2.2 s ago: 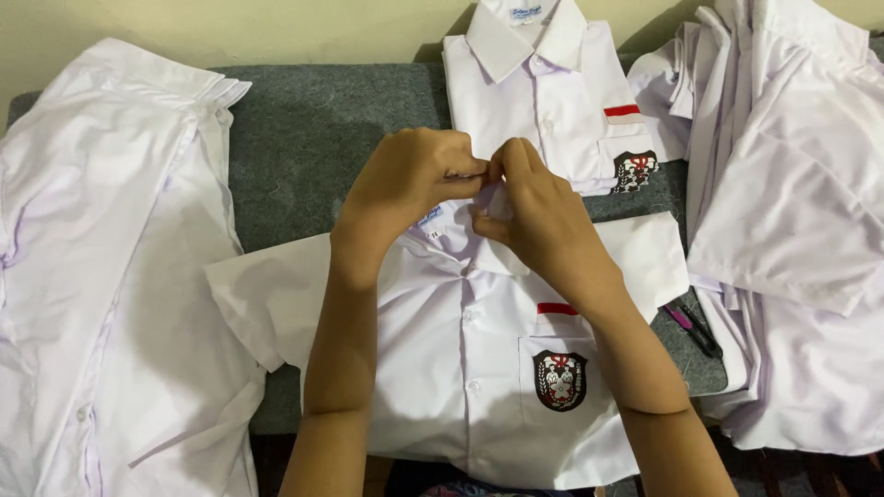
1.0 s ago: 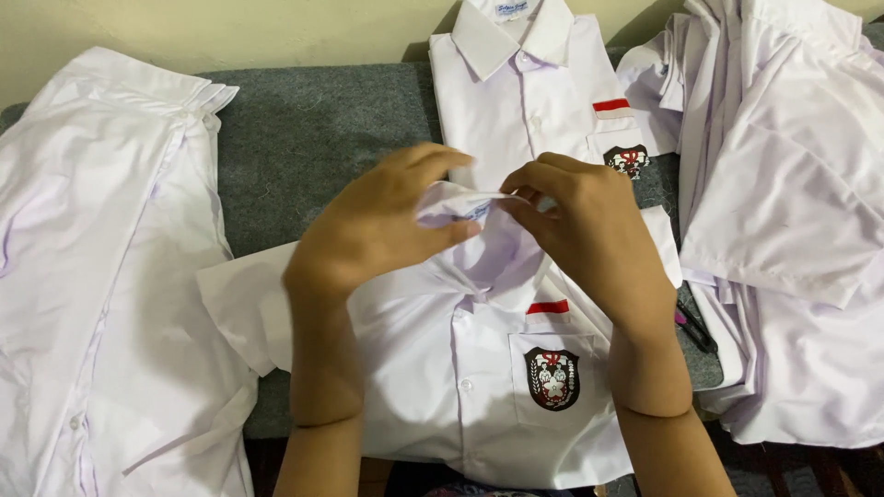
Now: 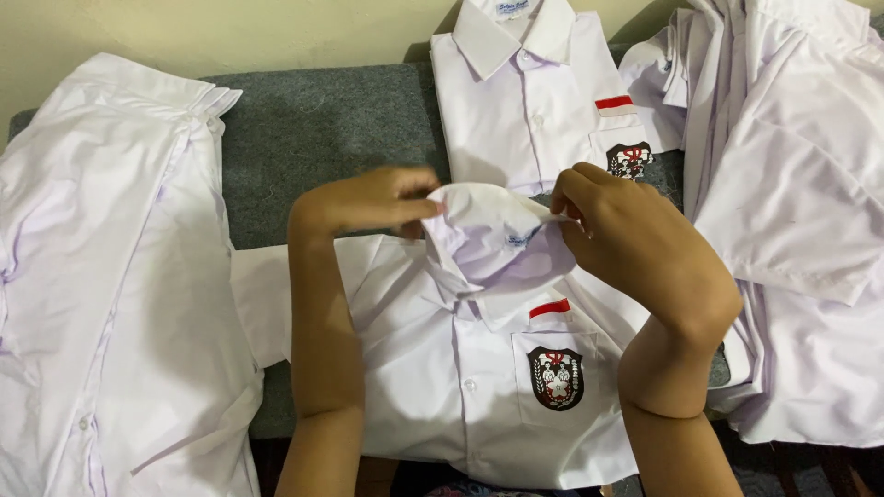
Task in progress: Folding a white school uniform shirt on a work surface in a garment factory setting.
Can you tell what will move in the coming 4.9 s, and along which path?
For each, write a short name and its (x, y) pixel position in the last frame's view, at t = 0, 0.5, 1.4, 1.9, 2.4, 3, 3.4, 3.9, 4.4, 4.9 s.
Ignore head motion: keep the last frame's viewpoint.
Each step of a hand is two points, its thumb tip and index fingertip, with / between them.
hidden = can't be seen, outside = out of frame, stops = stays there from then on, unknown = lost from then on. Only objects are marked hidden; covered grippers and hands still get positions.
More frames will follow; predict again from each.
white short-sleeved school shirt with badge: (466, 342) (465, 348) (471, 361) (475, 382) (468, 385) (465, 389) (462, 399) (461, 393) (457, 401) (459, 400)
left hand: (440, 210)/(438, 215) (450, 219)/(468, 222) (460, 264)/(418, 278) (389, 300)/(379, 315) (437, 316)/(417, 315) (405, 315)/(418, 276) (398, 323)/(420, 311) (394, 308)/(411, 295) (383, 315)/(422, 322) (393, 315)/(399, 338)
right hand: (569, 223)/(567, 218) (583, 221)/(574, 219) (498, 241)/(507, 256) (489, 253)/(514, 259) (471, 256)/(484, 259) (436, 262)/(428, 250) (412, 289)/(412, 287) (414, 258)/(411, 270) (401, 288)/(397, 292) (401, 303)/(382, 277)

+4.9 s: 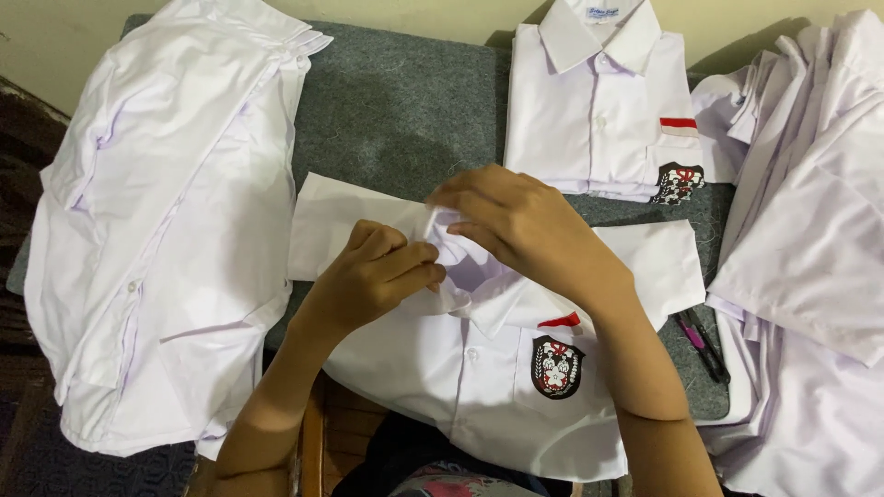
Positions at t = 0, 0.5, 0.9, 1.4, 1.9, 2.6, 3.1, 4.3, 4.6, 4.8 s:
white short-sleeved school shirt with badge: (472, 337) (476, 336) (474, 336) (494, 290) (490, 276) (481, 287) (481, 287) (487, 299) stops
left hand: (429, 254)/(429, 274) (446, 296)/(427, 289) (460, 206)/(470, 186) (499, 133)/(500, 131) (505, 123)/(501, 132) (468, 125)/(443, 146) (477, 135)/(442, 155) (456, 156)/(443, 163) (463, 146)/(443, 160) (465, 128)/(443, 151)
right hand: (447, 228)/(434, 206) (497, 214)/(504, 209) (497, 206)/(500, 203) (546, 131)/(533, 123) (549, 118)/(540, 112) (546, 127)/(542, 125) (579, 83)/(560, 83) (571, 162)/(627, 186) (571, 160)/(606, 181) (573, 157)/(612, 181)

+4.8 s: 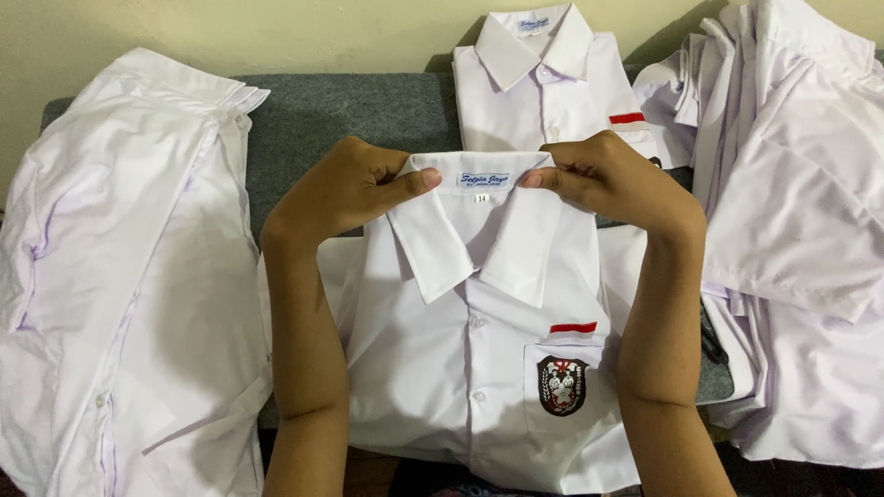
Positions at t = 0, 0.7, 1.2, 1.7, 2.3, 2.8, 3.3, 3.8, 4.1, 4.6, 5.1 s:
white short-sleeved school shirt with badge: (477, 340) (479, 337) (479, 336) (479, 336) (479, 339) (476, 344) (475, 344) (474, 340) (474, 363) (480, 365) (482, 352)
left hand: (420, 173)/(403, 197) (435, 231)/(410, 222) (450, 190)/(378, 198) (446, 184)/(385, 219) (437, 177)/(376, 213) (425, 174)/(380, 214) (422, 181)/(370, 214) (414, 207)/(384, 226) (390, 299)/(413, 260) (355, 272)/(332, 250) (279, 248)/(271, 243)
right hand: (534, 182)/(577, 199) (514, 214)/(564, 222) (447, 242)/(455, 236) (467, 255)/(462, 237) (450, 266)/(452, 238) (457, 193)/(495, 225) (521, 184)/(572, 197) (530, 235)/(547, 217) (558, 247)/(555, 241) (618, 252)/(664, 250) (670, 233)/(666, 229)

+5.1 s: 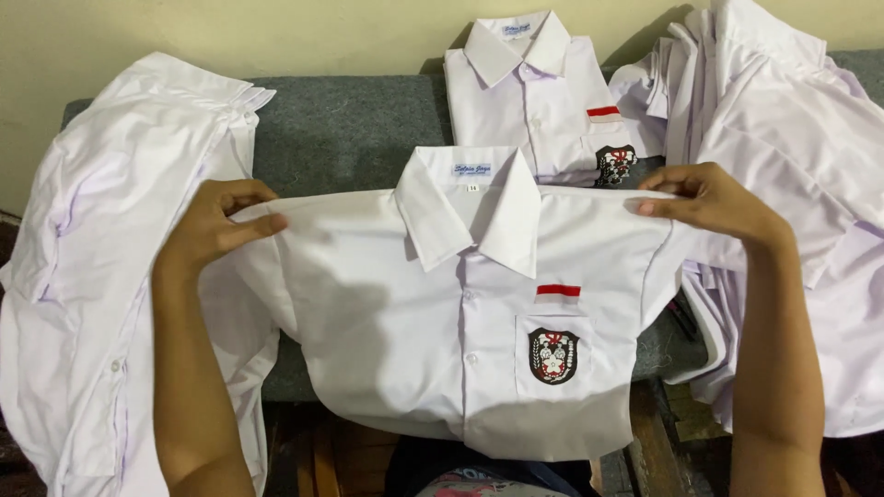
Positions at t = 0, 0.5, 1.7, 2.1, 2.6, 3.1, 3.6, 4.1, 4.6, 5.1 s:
white short-sleeved school shirt with badge: (470, 315) (468, 279) (460, 284) stops
left hand: (287, 220)/(279, 216) (271, 180)/(262, 187) (460, 197)/(464, 161) (462, 199)/(461, 159) (455, 192)/(462, 162) (455, 194)/(462, 163) (456, 192)/(463, 159) (453, 196)/(465, 165) (393, 308)/(392, 271) (276, 317)/(262, 306)
right hand: (637, 207)/(634, 205) (632, 140)/(664, 125) (436, 296)/(432, 253) (438, 330)/(435, 283) (442, 437)/(450, 449) (499, 409)/(477, 413) (476, 478)/(482, 477) outside/(457, 484) (527, 270)/(523, 233) (623, 242)/(621, 251)

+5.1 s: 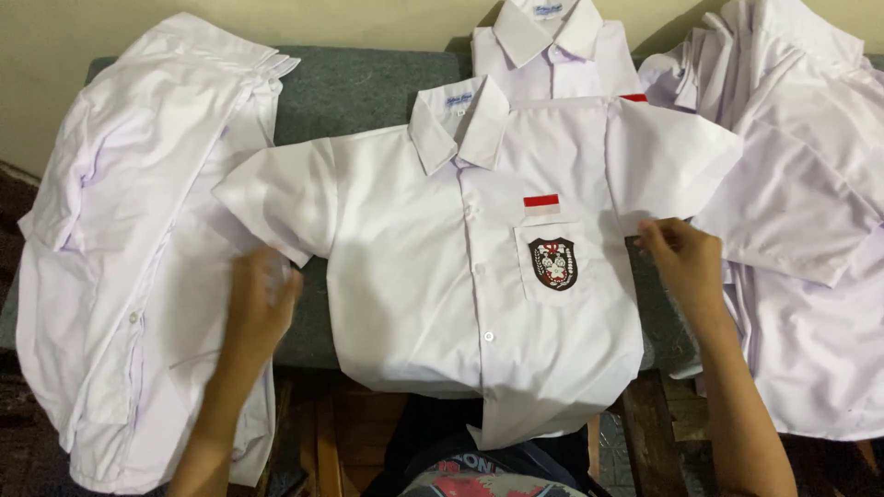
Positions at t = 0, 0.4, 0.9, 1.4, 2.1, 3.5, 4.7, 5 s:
left hand: (295, 275)/(283, 263) (278, 240)/(268, 232) (235, 232)/(191, 207) (231, 218)/(205, 192) (527, 214)/(536, 174) (514, 215)/(528, 186) (513, 215)/(528, 186) (530, 205)/(542, 178)
right hand: (646, 224)/(643, 234) (533, 251)/(531, 243) (477, 278)/(475, 245) (478, 277)/(475, 244) (531, 221)/(532, 184) (674, 160)/(702, 169) (722, 175)/(763, 141) (680, 152)/(691, 127)

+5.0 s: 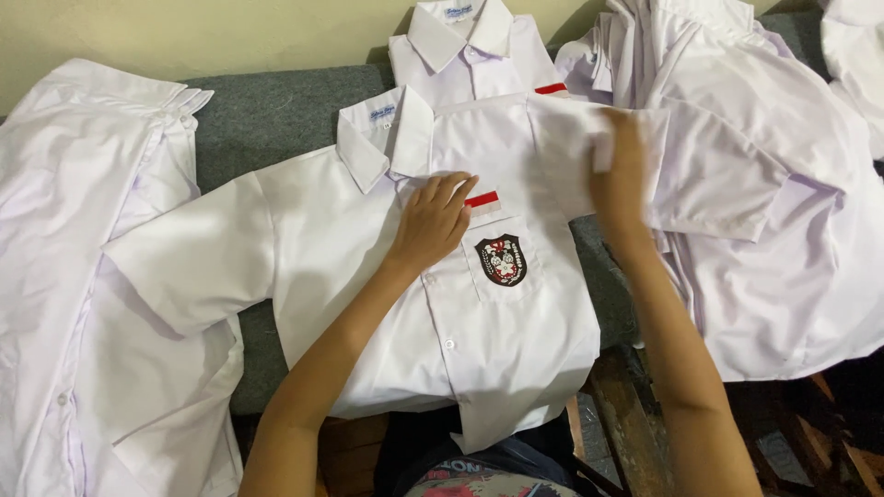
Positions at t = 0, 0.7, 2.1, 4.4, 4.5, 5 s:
white short-sleeved school shirt with badge: (434, 276) (435, 279) (438, 281) (363, 77) (349, 84) (417, 244)
left hand: (467, 209)/(475, 180) (487, 183)/(493, 143) (554, 119)/(527, 111) unknown
right hand: (598, 137)/(603, 112) (533, 140)/(539, 104) (574, 328)/(591, 326) (586, 8)/(577, 0) (578, 38)/(571, 24) (617, 283)/(604, 266)

